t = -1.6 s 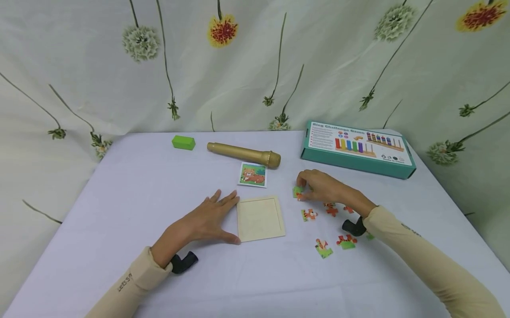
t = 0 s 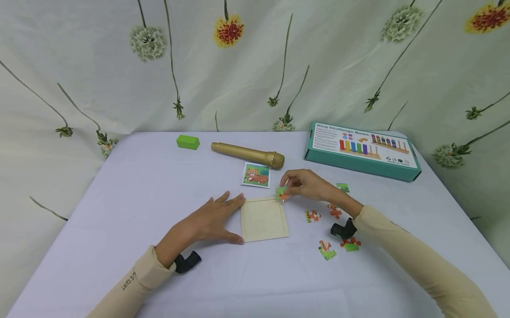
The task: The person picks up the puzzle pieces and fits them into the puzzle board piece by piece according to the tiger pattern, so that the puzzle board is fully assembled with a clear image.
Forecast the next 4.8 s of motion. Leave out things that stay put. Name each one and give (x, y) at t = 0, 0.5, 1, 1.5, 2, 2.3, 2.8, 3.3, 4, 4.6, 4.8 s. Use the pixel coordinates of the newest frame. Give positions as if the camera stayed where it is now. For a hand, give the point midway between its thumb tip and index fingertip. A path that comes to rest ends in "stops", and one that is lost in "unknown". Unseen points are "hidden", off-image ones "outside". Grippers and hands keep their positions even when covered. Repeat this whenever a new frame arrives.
green and orange corner puzzle piece: (282, 193) (262, 200) (251, 207) stops
right hand: (274, 190) (254, 196) (242, 203) (241, 203) (240, 203) (241, 203) (245, 198) (270, 187) (306, 181) (313, 189) (313, 190)

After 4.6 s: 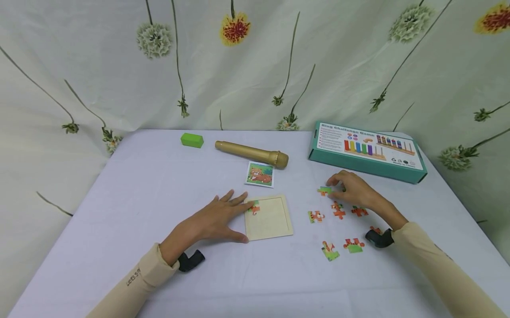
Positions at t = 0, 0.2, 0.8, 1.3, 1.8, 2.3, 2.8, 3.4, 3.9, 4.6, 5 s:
green and orange edge puzzle piece: (325, 191) (325, 190) (324, 189) (320, 186) (309, 185) (296, 189) (285, 194) (276, 197) (269, 202) (265, 204) (264, 203)
right hand: (317, 189) (317, 190) (316, 191) (313, 188) (302, 188) (288, 190) (277, 195) (268, 197) (261, 203) (257, 204) (255, 204)

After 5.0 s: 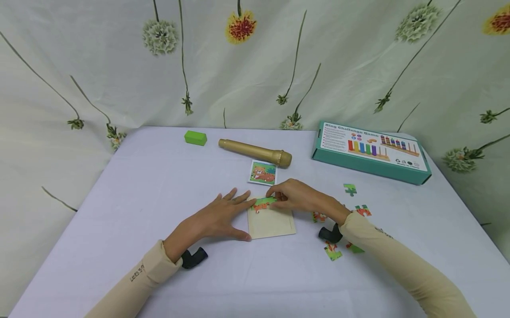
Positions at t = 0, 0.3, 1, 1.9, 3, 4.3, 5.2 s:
right hand: (259, 203) (258, 203) (260, 202) (263, 203) (313, 183) (340, 190) (340, 189)

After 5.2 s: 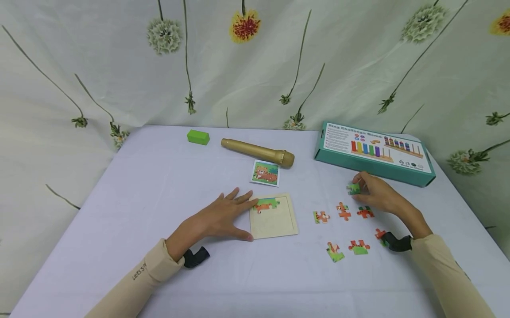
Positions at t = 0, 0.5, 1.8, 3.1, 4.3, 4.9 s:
green corner puzzle piece: (353, 188) (351, 187) (342, 183) (293, 194) (281, 202) (281, 202)
right hand: (343, 190) (342, 187) (334, 181) (287, 193) (274, 201) (274, 201)

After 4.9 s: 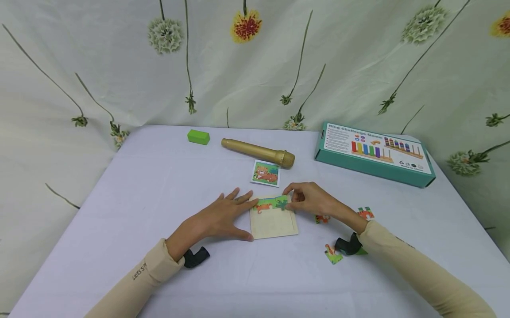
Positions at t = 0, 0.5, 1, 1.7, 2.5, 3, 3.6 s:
right hand: (274, 202) (275, 202) (275, 206) (275, 207) (294, 205) (308, 213) (308, 217)

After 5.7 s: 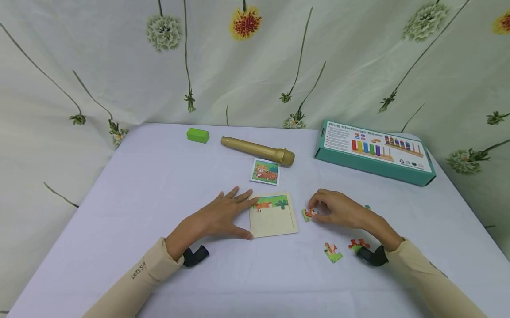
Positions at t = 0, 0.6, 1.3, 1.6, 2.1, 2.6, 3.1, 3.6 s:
tiger face puzzle piece: (309, 214) (306, 206) (284, 206) (272, 211) (263, 212) stops
right hand: (300, 214) (296, 205) (273, 208) (264, 211) (255, 213) stops

